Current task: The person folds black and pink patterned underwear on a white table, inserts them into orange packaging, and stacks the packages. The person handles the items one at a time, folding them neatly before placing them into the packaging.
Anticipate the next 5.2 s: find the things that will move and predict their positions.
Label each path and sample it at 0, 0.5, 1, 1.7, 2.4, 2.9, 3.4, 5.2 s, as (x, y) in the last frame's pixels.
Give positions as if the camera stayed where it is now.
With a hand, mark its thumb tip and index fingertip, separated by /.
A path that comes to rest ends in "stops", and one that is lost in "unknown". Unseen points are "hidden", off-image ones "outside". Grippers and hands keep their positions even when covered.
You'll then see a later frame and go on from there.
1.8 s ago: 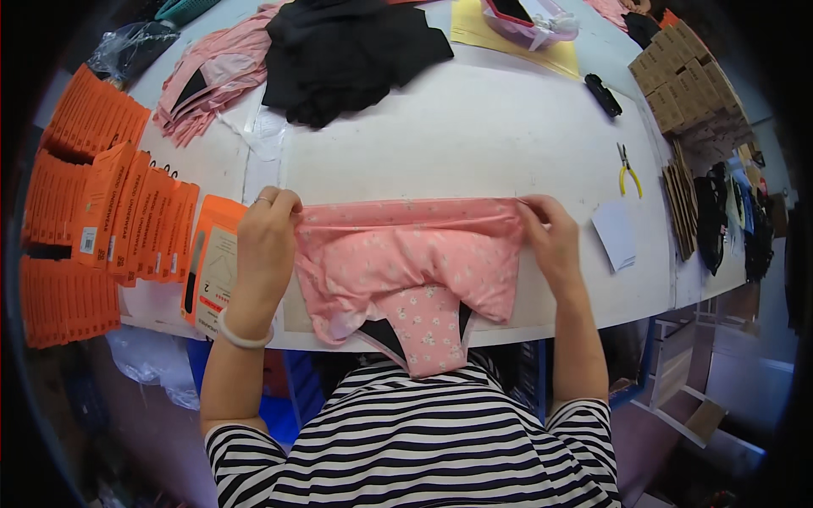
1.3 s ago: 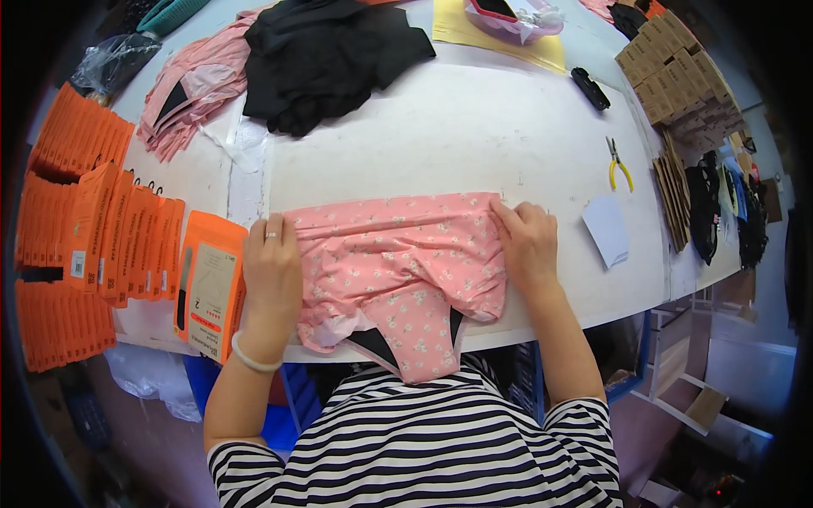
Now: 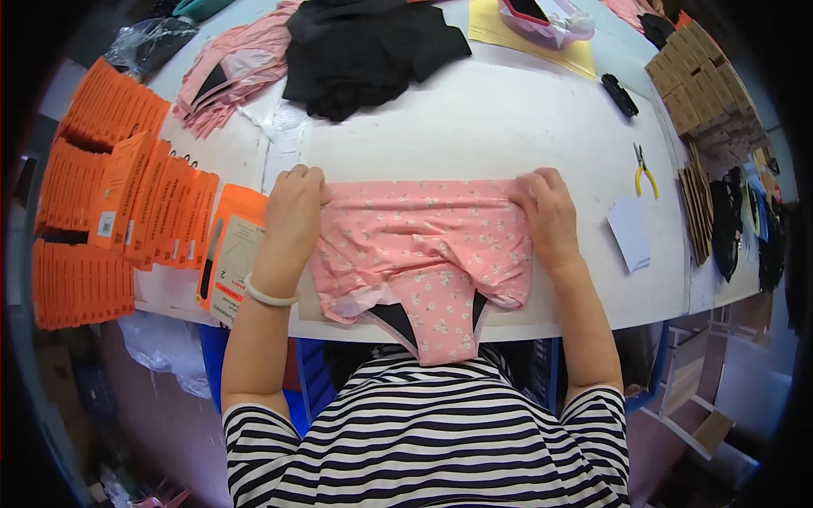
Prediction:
pink floral underwear: (426, 254) (423, 248) (556, 250) (491, 251) (527, 281) (504, 492) (465, 228) (463, 224)
white paper card: (628, 232) (628, 232) (628, 232) (628, 232) (628, 232) (628, 232) hidden (467, 177)
left hand: (323, 195)/(319, 185) (334, 203)/(332, 199) (426, 336)/(393, 319) (321, 255)/(321, 233) (296, 314)/(265, 270) unknown
right hand: (515, 192)/(524, 184) (520, 196)/(521, 192) (669, 126)/(675, 164) (701, 194)/(699, 191) (730, 266)/(740, 257) unknown

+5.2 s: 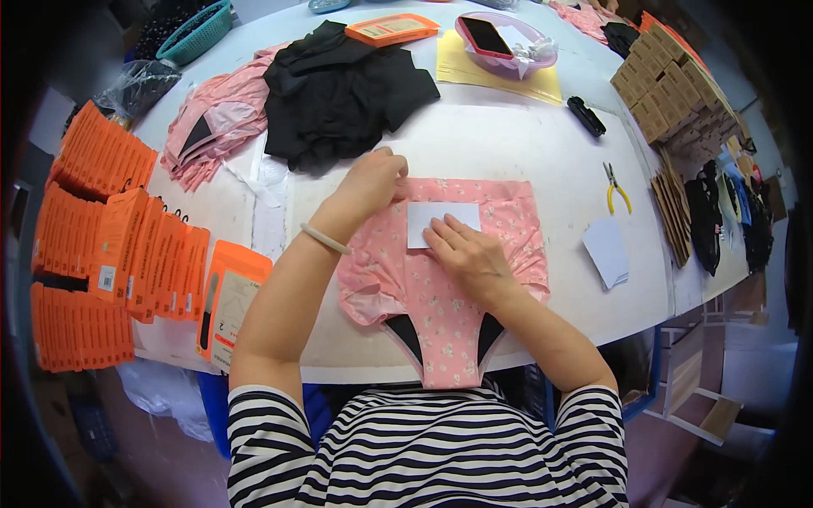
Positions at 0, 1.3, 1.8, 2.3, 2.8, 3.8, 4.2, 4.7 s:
pink floral underwear: (442, 267) (446, 275) (443, 265) (446, 263) (453, 311) (441, 288) (448, 293) (445, 313)
white paper card: (442, 224) (447, 239) (442, 224) (440, 208) (455, 260) hidden hidden hidden
left hand: (400, 194)/(399, 179) (423, 257)/(424, 221) (418, 243)/(426, 218) (417, 226)/(422, 209) (426, 282)/(434, 260) (407, 293)/(428, 273) (424, 281)/(437, 266) (423, 385)/(436, 334)
right hand: (442, 249)/(431, 230) (529, 238)/(516, 229) (469, 362)/(482, 348) (481, 366)/(497, 341) (504, 409)/(505, 401) (457, 238)/(470, 231) (459, 251)/(464, 243) (476, 383)/(465, 336)

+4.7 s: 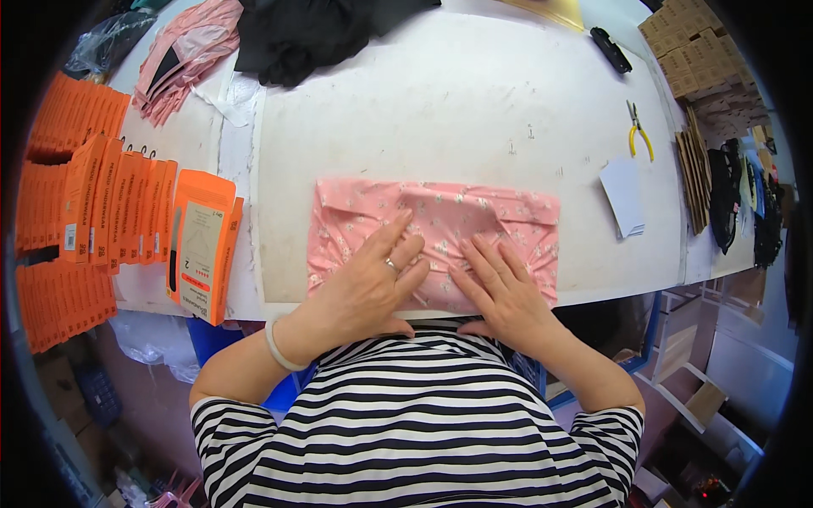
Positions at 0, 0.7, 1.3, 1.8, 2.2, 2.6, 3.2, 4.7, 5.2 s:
pink floral underwear: (436, 241) (437, 246) (445, 249) (465, 252) (437, 254) (425, 255) (422, 252) (424, 253) (431, 250)
left hand: (408, 326)/(423, 266) (398, 247)/(404, 235) (431, 254)/(449, 230) (434, 255)/(449, 237) (438, 249)/(449, 231) (345, 245)/(357, 228) (355, 235)/(351, 233) (359, 237)/(358, 225) (362, 243)/(362, 223)
right hand: (468, 325)/(457, 271) (470, 244)/(480, 235) (464, 242)/(475, 226) (578, 237)/(573, 223) (442, 261)/(457, 256) (439, 250)/(461, 253) (439, 246)/(463, 252) (419, 245)/(464, 247) (416, 241)/(460, 243)

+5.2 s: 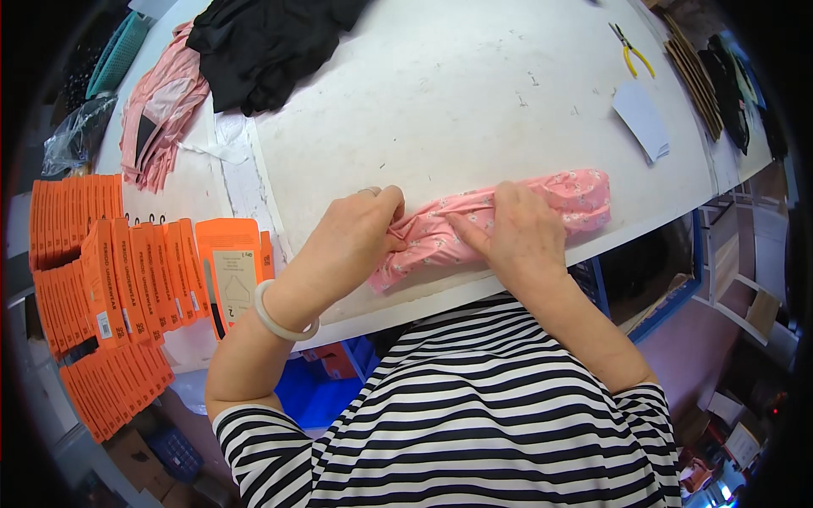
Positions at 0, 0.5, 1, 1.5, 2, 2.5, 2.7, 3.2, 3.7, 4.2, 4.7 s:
pink floral underwear: (473, 226) (470, 226) (480, 225) (512, 217) (507, 212) (520, 211) (534, 204) (533, 219) (530, 218) (537, 188) (527, 179)
left hand: (401, 238)/(395, 219) (402, 234)/(381, 234) (440, 217)/(432, 240) (491, 187)/(494, 217) (478, 197)/(473, 180) (493, 269)/(507, 207) (497, 263)/(514, 212) (522, 192)/(508, 190) (523, 178)/(518, 167) (500, 200)/(503, 169) (489, 175)/(506, 132)
right hand: (455, 221)/(499, 211) (453, 216)/(501, 211) (449, 215)/(489, 206) (506, 214)/(502, 186) (515, 218)/(506, 195) (530, 208)/(525, 180) (524, 273)/(520, 238) (541, 275)/(527, 248) (545, 274)/(528, 250) (559, 217)/(559, 188) (540, 168)/(553, 145)

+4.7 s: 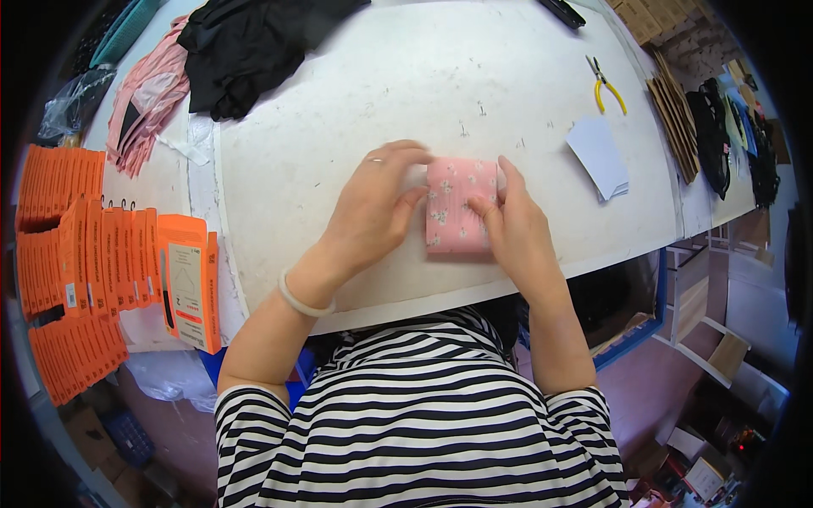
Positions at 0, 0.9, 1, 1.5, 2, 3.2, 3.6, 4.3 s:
pink floral underwear: (460, 208) (473, 212) (471, 213) (472, 311) (474, 314) (429, 245) (408, 202) (354, 214)
orange packaging box: (189, 282) (189, 282) (189, 282) (189, 282) (189, 282) (215, 267) (237, 263) (330, 268)
left hand: (421, 202)/(441, 161) (458, 202)/(493, 171) (459, 197)/(492, 161) (469, 298)/(511, 266) (457, 308)/(475, 250) (241, 282)/(189, 234) (285, 308)/(222, 228) (378, 323)/(344, 197)
right hand: (476, 198)/(497, 176) (484, 238)/(506, 199) (489, 239)/(504, 207) (494, 300)/(474, 305) (486, 311)/(475, 291) (436, 242)/(434, 224) (421, 211)/(416, 184) (382, 255)/(374, 244)

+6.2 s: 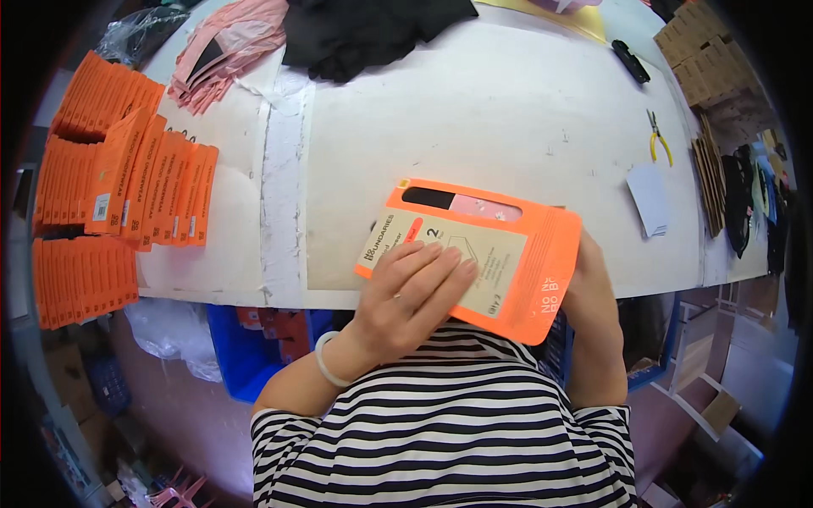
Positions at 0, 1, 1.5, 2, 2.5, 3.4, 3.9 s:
pink floral underwear: (485, 210) (493, 238) hidden hidden hidden hidden hidden
orange packaging box: (467, 258) (481, 276) (484, 283) stops
left hand: (447, 295)/(462, 263) (447, 222)/(464, 207) (470, 209)/(483, 215) (471, 217)/(482, 218) (472, 251)/(480, 220) (484, 267)/(470, 232) (488, 244)/(478, 229)
right hand: (525, 255)/(529, 228) (547, 194)/(520, 200) (538, 226)/(529, 227) (539, 235)/(530, 234) (537, 247)/(532, 222) (504, 252)/(498, 224) (510, 245)/(515, 208)

